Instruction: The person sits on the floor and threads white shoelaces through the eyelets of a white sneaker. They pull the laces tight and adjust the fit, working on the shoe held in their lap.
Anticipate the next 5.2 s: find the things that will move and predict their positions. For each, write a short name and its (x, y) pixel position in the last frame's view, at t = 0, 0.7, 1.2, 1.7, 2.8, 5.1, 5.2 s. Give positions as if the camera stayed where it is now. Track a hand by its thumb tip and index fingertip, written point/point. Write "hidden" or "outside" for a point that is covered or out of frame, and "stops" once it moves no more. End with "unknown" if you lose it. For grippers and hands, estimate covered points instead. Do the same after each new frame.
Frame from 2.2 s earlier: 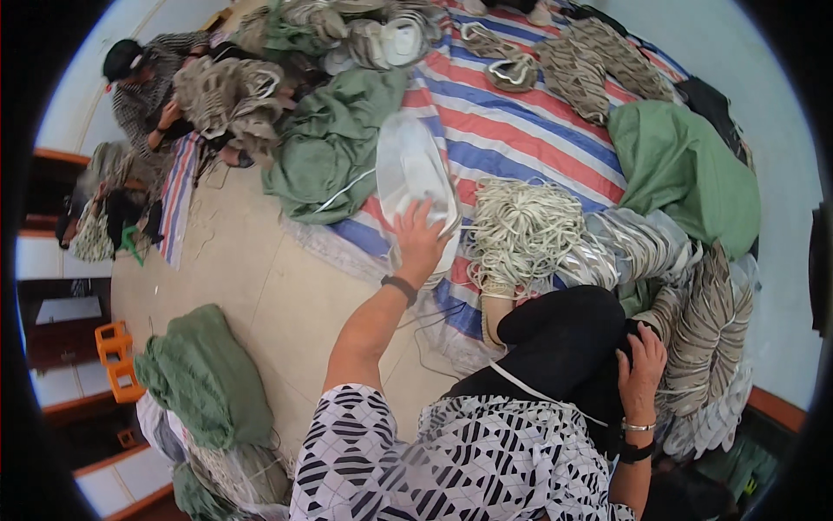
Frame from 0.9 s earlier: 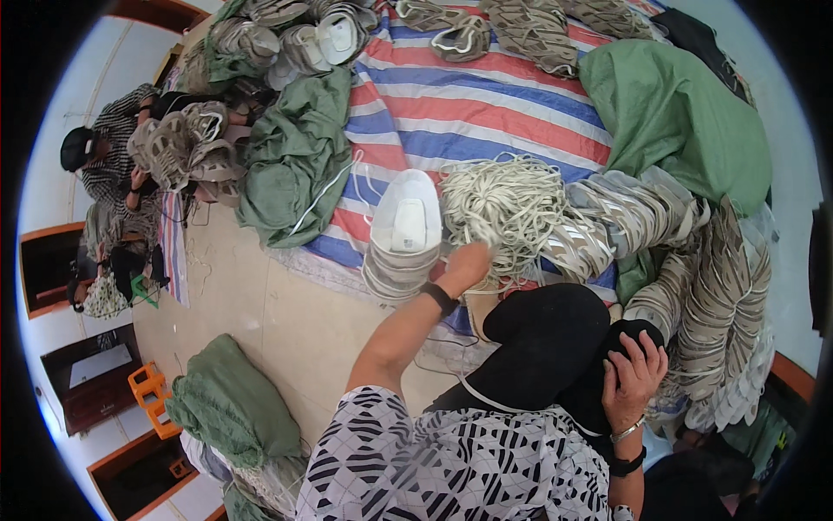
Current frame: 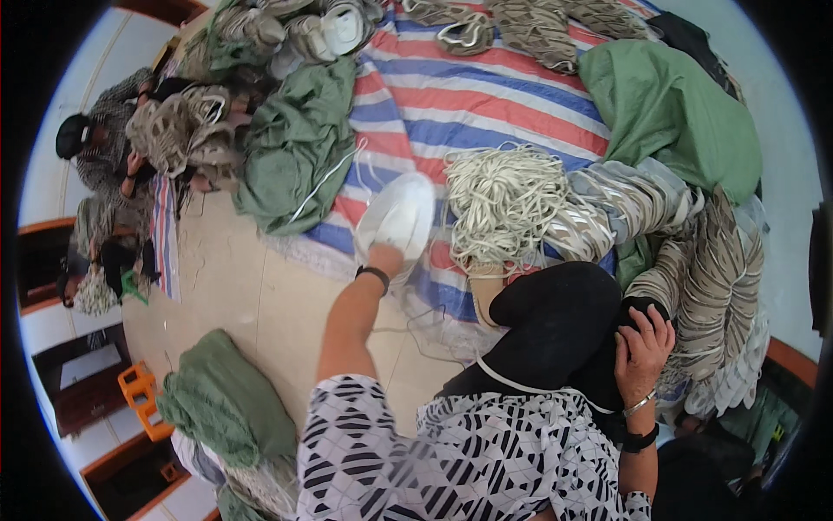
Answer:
stack of beige and white sneaker uppers: (657, 277) (639, 304) (618, 298) (649, 297) (552, 276) (552, 294) (552, 295)
left hand: (399, 265)/(394, 257) (430, 271)/(429, 255) (447, 321)/(452, 312) (475, 298)/(467, 271) (549, 293)/(523, 256) (581, 336)/(611, 334) (580, 336)/(610, 332)
right hand: (624, 338)/(626, 331) (639, 347)/(648, 340) (640, 278)/(641, 276) (687, 301)/(692, 282) (645, 267)/(637, 252) (630, 316)/(633, 303) (629, 319)/(632, 307)

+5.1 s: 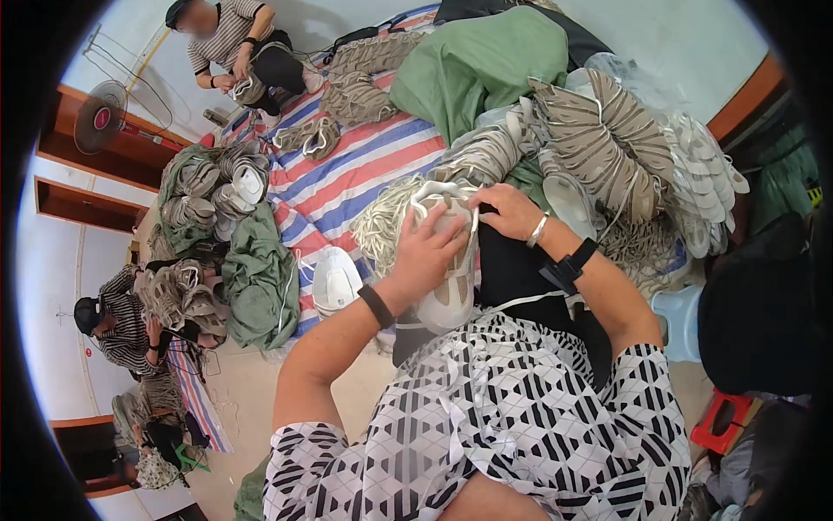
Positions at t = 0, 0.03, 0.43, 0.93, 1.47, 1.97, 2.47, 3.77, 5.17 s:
stack of beige and white sneaker uppers: (442, 254) (443, 255) (442, 254) (443, 256) (450, 250) (450, 250) (450, 250) (448, 255) (460, 252)
white shoelace: (521, 301) (521, 301) (521, 301) (521, 301) (505, 308) (344, 278) (526, 236) (436, 210) (477, 257)
left hand: (447, 254)/(465, 235) (447, 255)/(465, 235) (455, 259)/(468, 237) (439, 316)/(451, 289) (426, 336)/(432, 338) (181, 261)/(193, 262) (342, 292)/(342, 296) (448, 216)/(428, 183) (447, 265)/(435, 243)
right hand: (483, 216)/(474, 205) (484, 218)/(476, 209) (487, 227)/(480, 219) (511, 186)/(441, 201) (578, 345)/(463, 297) (515, 305)/(521, 317) (650, 201)/(652, 199) (454, 210)/(444, 204) (479, 253)/(478, 250)

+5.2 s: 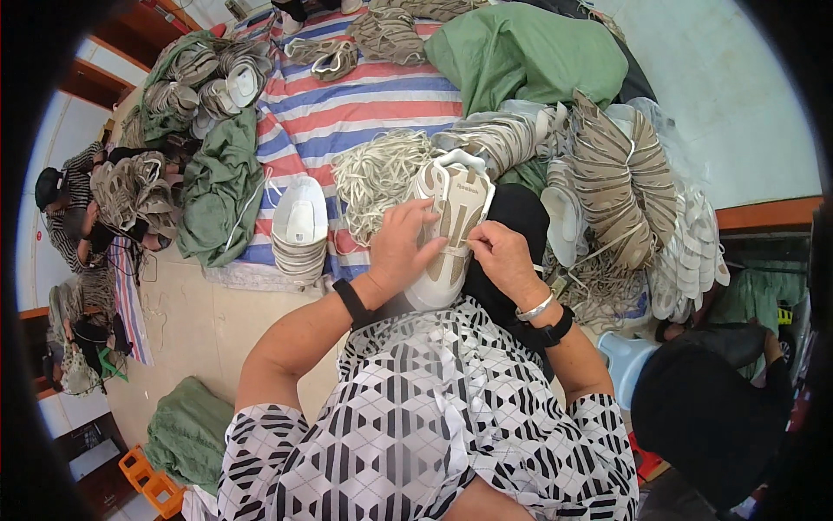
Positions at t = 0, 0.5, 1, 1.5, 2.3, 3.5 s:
stack of beige and white sneaker uppers: (446, 231) (447, 231) (426, 217) (435, 226) (425, 225) (420, 217)
white shoelace: (466, 244) (455, 247) (446, 245) (447, 244) (445, 248) (438, 245)
left hand: (435, 244)/(432, 217) (437, 244)/(430, 218) (417, 245)/(434, 235) (422, 255)/(437, 238) (425, 254)/(439, 238) (428, 247)/(431, 238)
right hand: (473, 243)/(473, 239) (462, 246)/(464, 245) (461, 245)/(463, 245) (459, 246)/(460, 242) (456, 251)/(459, 248) (445, 250)/(446, 247)

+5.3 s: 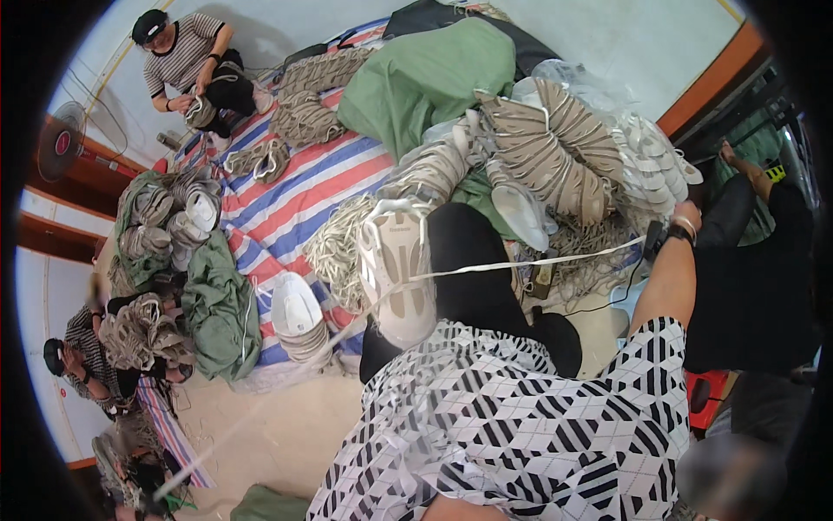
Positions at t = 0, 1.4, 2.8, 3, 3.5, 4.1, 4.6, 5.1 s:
stack of beige and white sneaker uppers: (398, 272) (404, 266) (407, 260) (409, 258) (408, 271) (399, 268) (405, 271) (411, 264)
white shoelace: (416, 277) (424, 278) (427, 283) (421, 282) (430, 293) (419, 289) (413, 278) (436, 267)
left hand: (116, 433)/(116, 429) (414, 277)/(414, 274) (411, 262)/(413, 263) (397, 242)/(407, 246) (416, 269)/(415, 266) (415, 277)/(411, 275) (385, 224)/(382, 226) (399, 284)/(395, 283)
right hand: (670, 207)/(673, 211) (435, 278)/(439, 279) (422, 276)/(424, 272) (424, 277)/(417, 264) (435, 287)/(426, 273) (429, 276)/(430, 270) (404, 242)/(397, 248) (614, 189)/(607, 193)

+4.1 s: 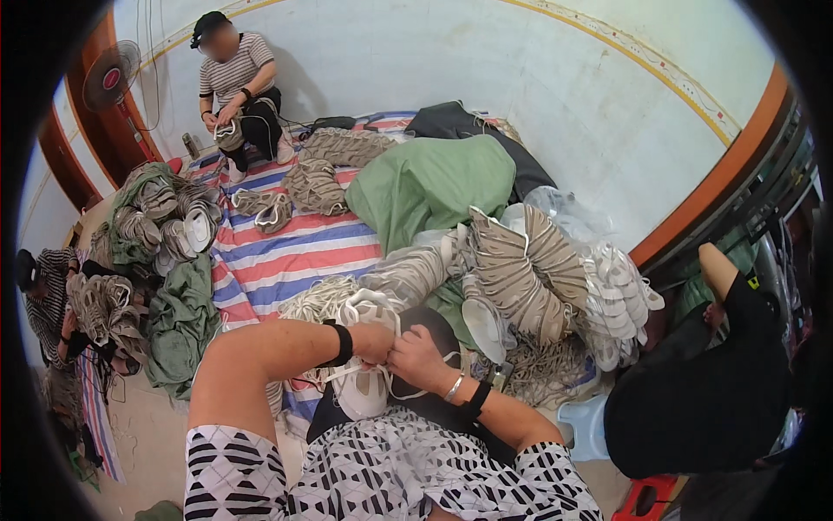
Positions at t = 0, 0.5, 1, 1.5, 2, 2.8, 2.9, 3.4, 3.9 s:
stack of beige and white sneaker uppers: (364, 352) (363, 355) (364, 351) (361, 353) (355, 352) (355, 352) (354, 348) (349, 354) (349, 362)
white shoelace: (380, 374) (378, 363) (399, 359) (381, 363) (366, 361) (369, 353) (371, 356) (376, 360) (381, 345)
left hand: (379, 362)/(376, 360) (366, 310)/(362, 312) (364, 365)/(360, 363) (352, 370)/(350, 373) (356, 368)/(352, 375) (362, 363)/(354, 352) (363, 364)/(359, 349) (367, 365)/(364, 353) (379, 308)/(381, 300)
right hand: (392, 365)/(394, 359) (378, 330)/(370, 333) (573, 314)/(566, 317) (414, 361)/(410, 368) (363, 340)/(368, 355) (370, 354)/(372, 359) (372, 353)/(373, 355) (379, 351)/(379, 355) (416, 247)/(419, 252)

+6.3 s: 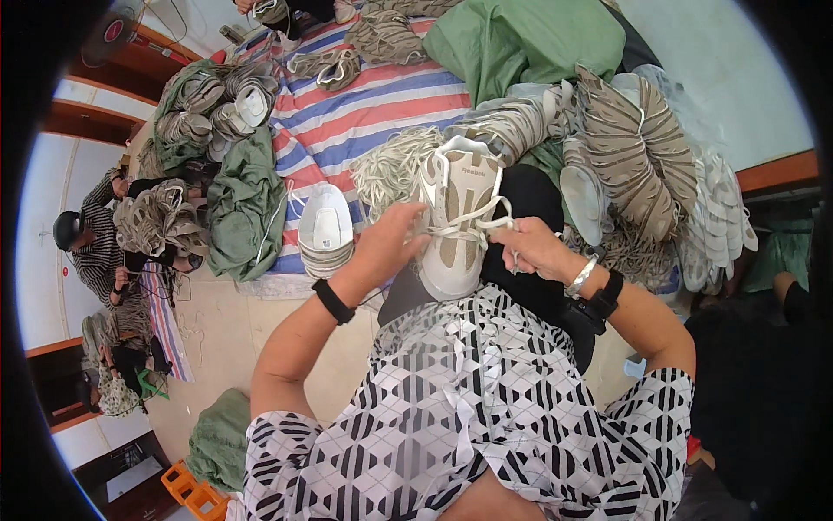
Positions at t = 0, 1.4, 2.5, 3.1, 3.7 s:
white shoelace: (471, 225) (497, 240) (474, 149) (477, 155) (468, 114)
left hand: (418, 227)/(418, 211) (465, 244)/(471, 228) (459, 262)/(460, 218) (506, 258)/(506, 254) (446, 280)/(450, 266)
right hand: (494, 235)/(494, 247) (518, 265)/(515, 273) (486, 39)/(497, 64) (465, 56)/(486, 81) outside/(496, 8)

